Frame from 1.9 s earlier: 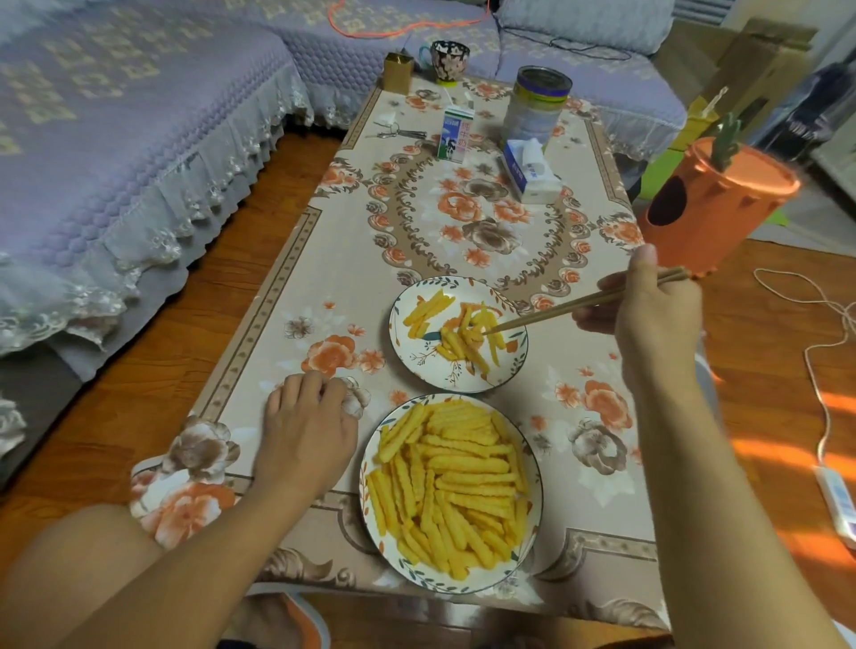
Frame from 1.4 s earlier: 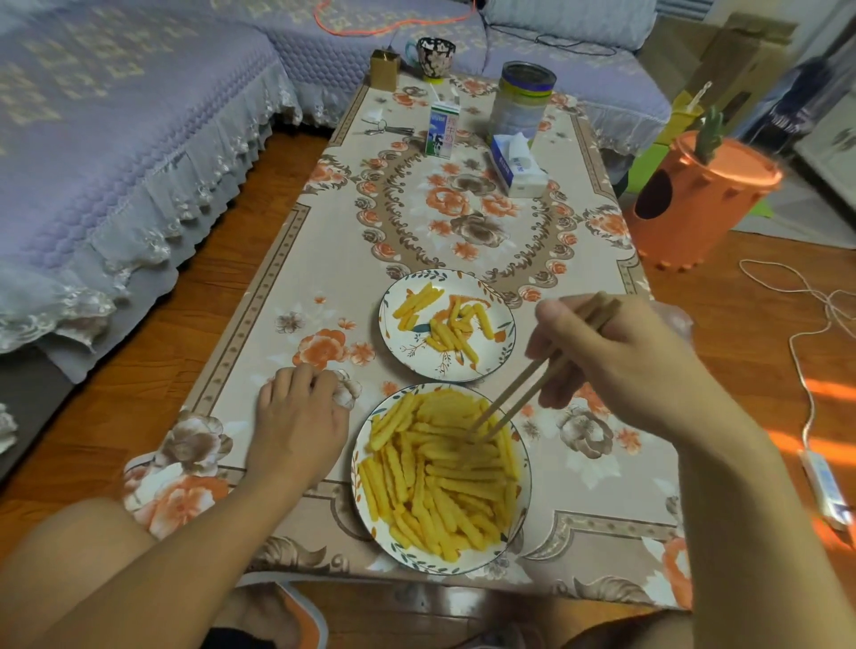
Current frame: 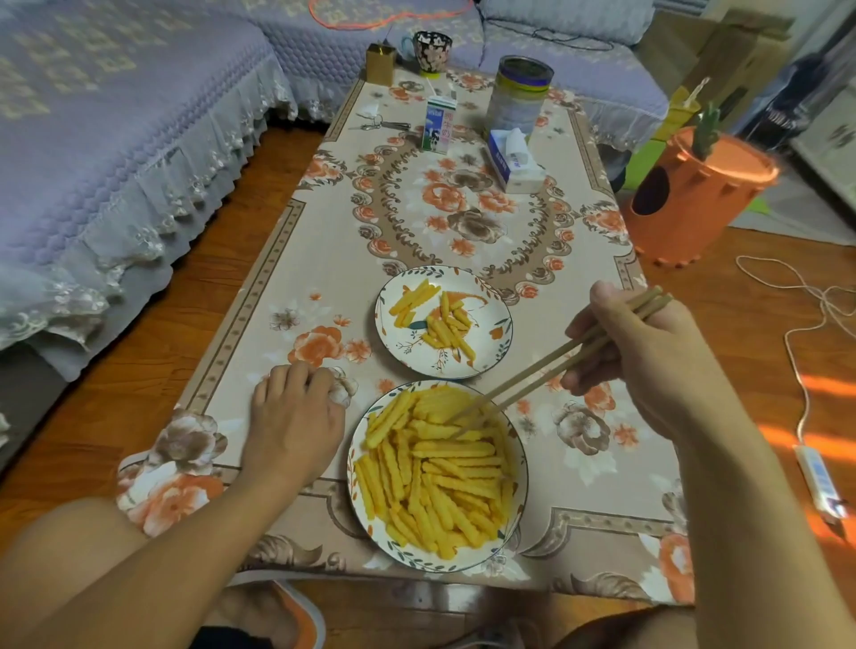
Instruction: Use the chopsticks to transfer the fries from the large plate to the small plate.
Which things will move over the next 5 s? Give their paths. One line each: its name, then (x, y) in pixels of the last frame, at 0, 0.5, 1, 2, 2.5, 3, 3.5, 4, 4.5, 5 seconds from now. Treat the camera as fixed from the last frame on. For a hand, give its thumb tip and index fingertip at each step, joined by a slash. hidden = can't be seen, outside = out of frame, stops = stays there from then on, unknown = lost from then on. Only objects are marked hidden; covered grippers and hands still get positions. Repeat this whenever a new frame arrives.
wooden chopsticks: (562, 361) (544, 313) (589, 333) (524, 308) (569, 311) (549, 367) (534, 305) (602, 330) (530, 365) (520, 334)
crinkle-cut fry: hidden (461, 344) (449, 386) hidden hidden hidden hidden hidden hidden hidden
right hand: (598, 280)/(571, 335) (572, 268)/(551, 298) (653, 256)/(609, 306) (556, 264)/(529, 295) (621, 253)/(580, 295) (572, 299)/(547, 346) (563, 268)/(538, 291) (655, 260)/(612, 310) (576, 288)/(542, 342) (544, 271)/(524, 311)

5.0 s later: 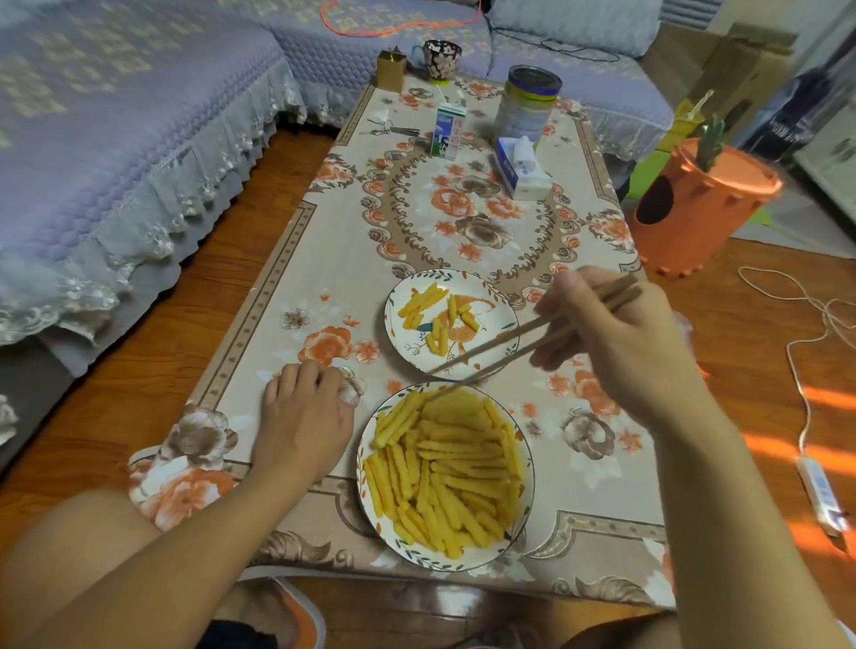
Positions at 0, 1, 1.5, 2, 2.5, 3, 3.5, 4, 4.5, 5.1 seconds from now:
wooden chopsticks: (532, 336) (489, 361) (501, 377) (499, 313) (531, 348) (513, 401) (490, 307) (508, 310) (520, 320) (492, 443)
crinkle-cut fry: hidden hidden hidden hidden (430, 327) (430, 327) (430, 327) (446, 333) (408, 370) hidden
right hand: (558, 274)/(537, 313) (526, 274)/(504, 334) (512, 311)/(501, 355) (524, 268)/(509, 298) (581, 270)/(541, 327) (532, 322)/(513, 381) (516, 259)/(499, 289) (537, 257)/(515, 288) (558, 259)/(530, 302) (499, 374)/(499, 418)

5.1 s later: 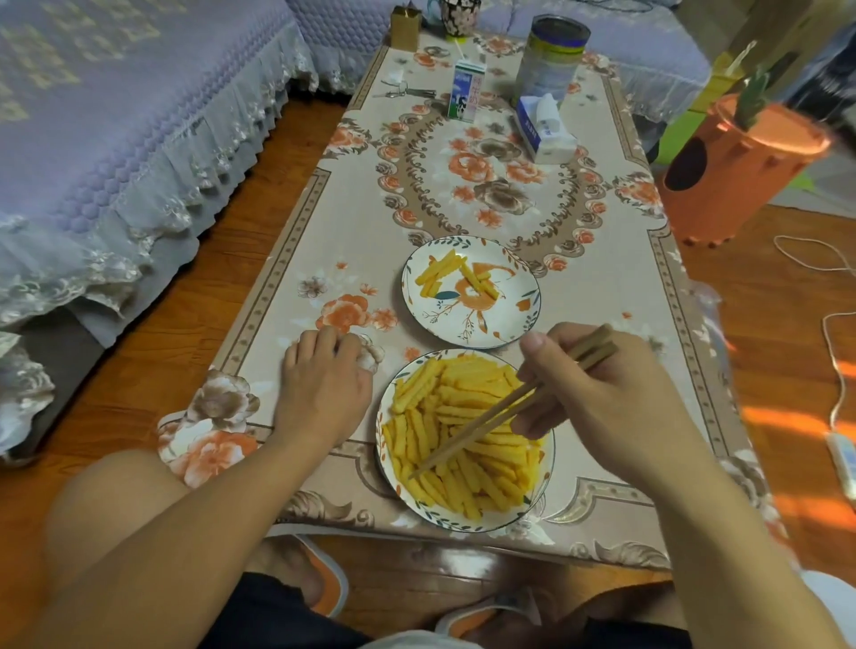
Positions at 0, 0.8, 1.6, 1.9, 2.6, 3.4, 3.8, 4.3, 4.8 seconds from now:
wooden chopsticks: (515, 404) (574, 271) (517, 410) (528, 408) (528, 253) (608, 412) (667, 356) (575, 285) (572, 282)
crinkle-cut fry: (487, 286) (493, 296) (413, 468) hidden hidden hidden hidden hidden hidden
crinkle-cut fry: hidden hidden (475, 277) (475, 277) (471, 272) (483, 469) hidden hidden hidden
right hand: (523, 334)/(522, 380) (613, 221)/(582, 256) (524, 350)/(516, 390) (546, 344)/(535, 383) (557, 208)/(534, 244) (642, 340)/(607, 386) (721, 307)/(675, 332) (616, 254)/(587, 271) (612, 247)/(583, 268)

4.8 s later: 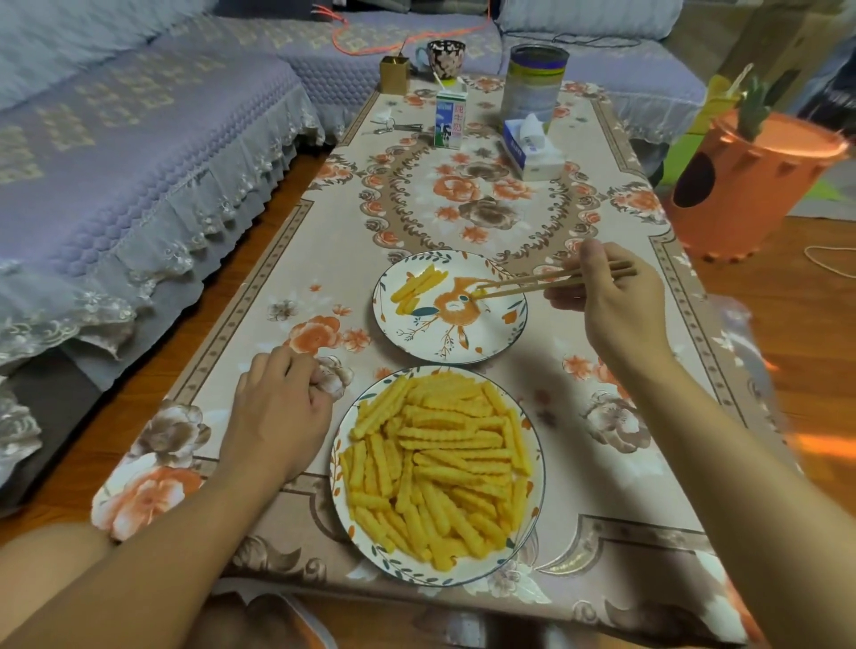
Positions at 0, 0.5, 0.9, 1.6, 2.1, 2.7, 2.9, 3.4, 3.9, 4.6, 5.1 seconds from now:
wooden chopsticks: (551, 281) (619, 279) (629, 307) (554, 283) (469, 273) (478, 266) (461, 269) (429, 268) (523, 404) (493, 282) (433, 259)
crinkle-cut fry: (477, 294) (507, 311) (490, 373) hidden hidden hidden hidden hidden hidden hidden hidden
crinkle-cut fry: hidden hidden hidden (405, 304) (405, 304) (403, 307) (398, 308) (395, 305) (362, 451) hidden hidden
left hand: (310, 389)/(312, 385) (311, 392)/(309, 387) (309, 389)/(310, 386) (310, 388)/(310, 387) (308, 388)/(310, 386) (308, 389)/(311, 385) (308, 387)/(311, 383) (310, 393)/(308, 380) (321, 383)/(322, 373) (310, 401)/(323, 406) (313, 400)/(320, 408)
right hand: (590, 236)/(562, 264) (685, 215)/(635, 259) (711, 220)/(662, 276) (594, 238)/(559, 264) (489, 223)/(476, 250) (508, 204)/(488, 247) (478, 207)/(468, 249) (444, 194)/(431, 249) (589, 296)/(540, 373) (543, 193)/(501, 247) (449, 195)/(442, 238)

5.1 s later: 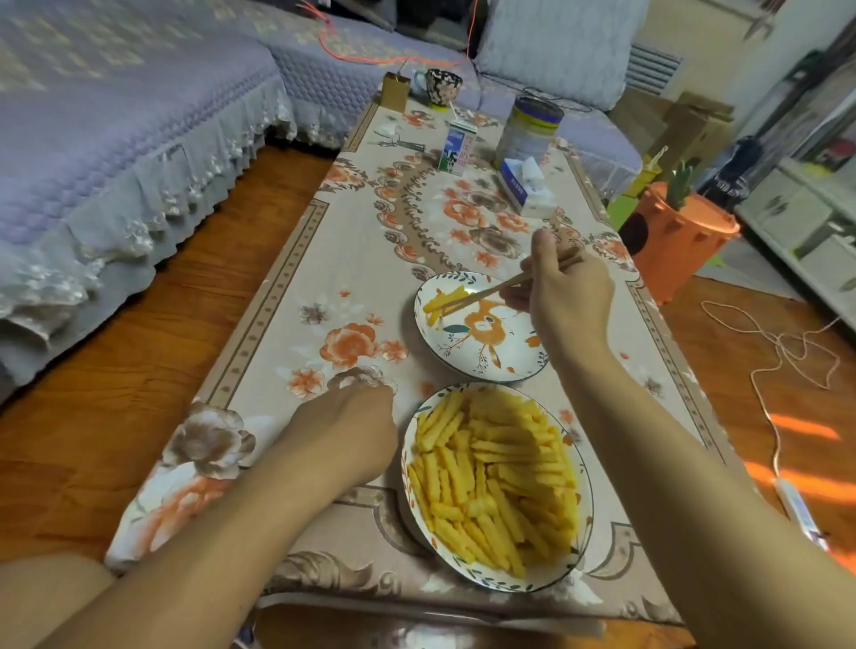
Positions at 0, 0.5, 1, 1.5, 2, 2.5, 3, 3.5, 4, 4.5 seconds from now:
wooden chopsticks: (511, 284) (563, 283) (630, 419) (529, 283) (576, 283) (652, 410) (534, 304) (656, 346) (682, 315) (502, 281)
crinkle-cut fry: (436, 314) (464, 328) (487, 489) hidden hidden hidden hidden hidden hidden hidden
crinkle-cut fry: hidden hidden hidden (449, 309) (473, 318) (490, 467) hidden hidden hidden hidden
crinkle-cut fry: hidden hidden hidden hidden hidden (456, 347) (456, 347) (488, 426) hidden hidden
right hand: (542, 231)/(520, 267) (619, 221)/(585, 261) (674, 331)/(639, 390) (569, 230)/(542, 264) (648, 222)/(611, 258) (702, 321)/(667, 377) (564, 248)/(539, 287) (728, 241)/(673, 311) (739, 246)/(691, 292) (527, 224)/(502, 272)

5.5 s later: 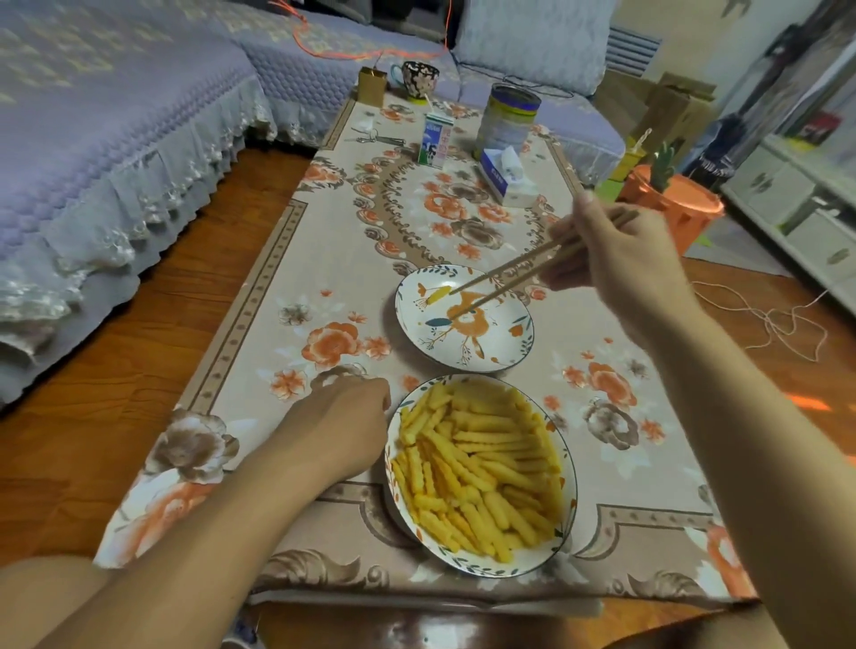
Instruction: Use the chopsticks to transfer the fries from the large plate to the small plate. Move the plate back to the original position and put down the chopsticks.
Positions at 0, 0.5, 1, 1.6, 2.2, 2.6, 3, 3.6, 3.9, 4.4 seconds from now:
wooden chopsticks: (543, 260) (519, 265) (615, 334) (629, 300) (605, 427) (598, 425) (679, 474) (641, 492) (614, 476) (658, 325)
large plate of fries: (480, 475) (480, 475) (480, 475) (480, 475) (484, 472) (483, 472) (449, 419) (435, 308) stops
small plate with orange pattern: (464, 318) (464, 318) (464, 318) (464, 318) (466, 317) (490, 316) (581, 342) (581, 341) (562, 330) (621, 335)
crinkle-cut fry: (437, 294) (452, 315) (480, 382) (468, 378) hidden hidden hidden hidden hidden hidden
left hand: (361, 409)/(381, 413) (356, 409)/(376, 414) (366, 404)/(389, 415) (378, 423)/(405, 441) (391, 450)/(420, 438) (399, 452)/(420, 435) (375, 423)/(390, 402) (396, 348)/(414, 327) (393, 353)/(406, 331) (363, 382)/(381, 378)
right hand: (579, 199)/(551, 239) (553, 198)/(532, 244) (694, 252)/(643, 302) (728, 226)/(679, 266) (549, 340)/(535, 354) (557, 350)/(543, 343) (637, 390)/(633, 380) (629, 401)/(604, 396) (614, 389)/(596, 384) (727, 277)/(651, 309)

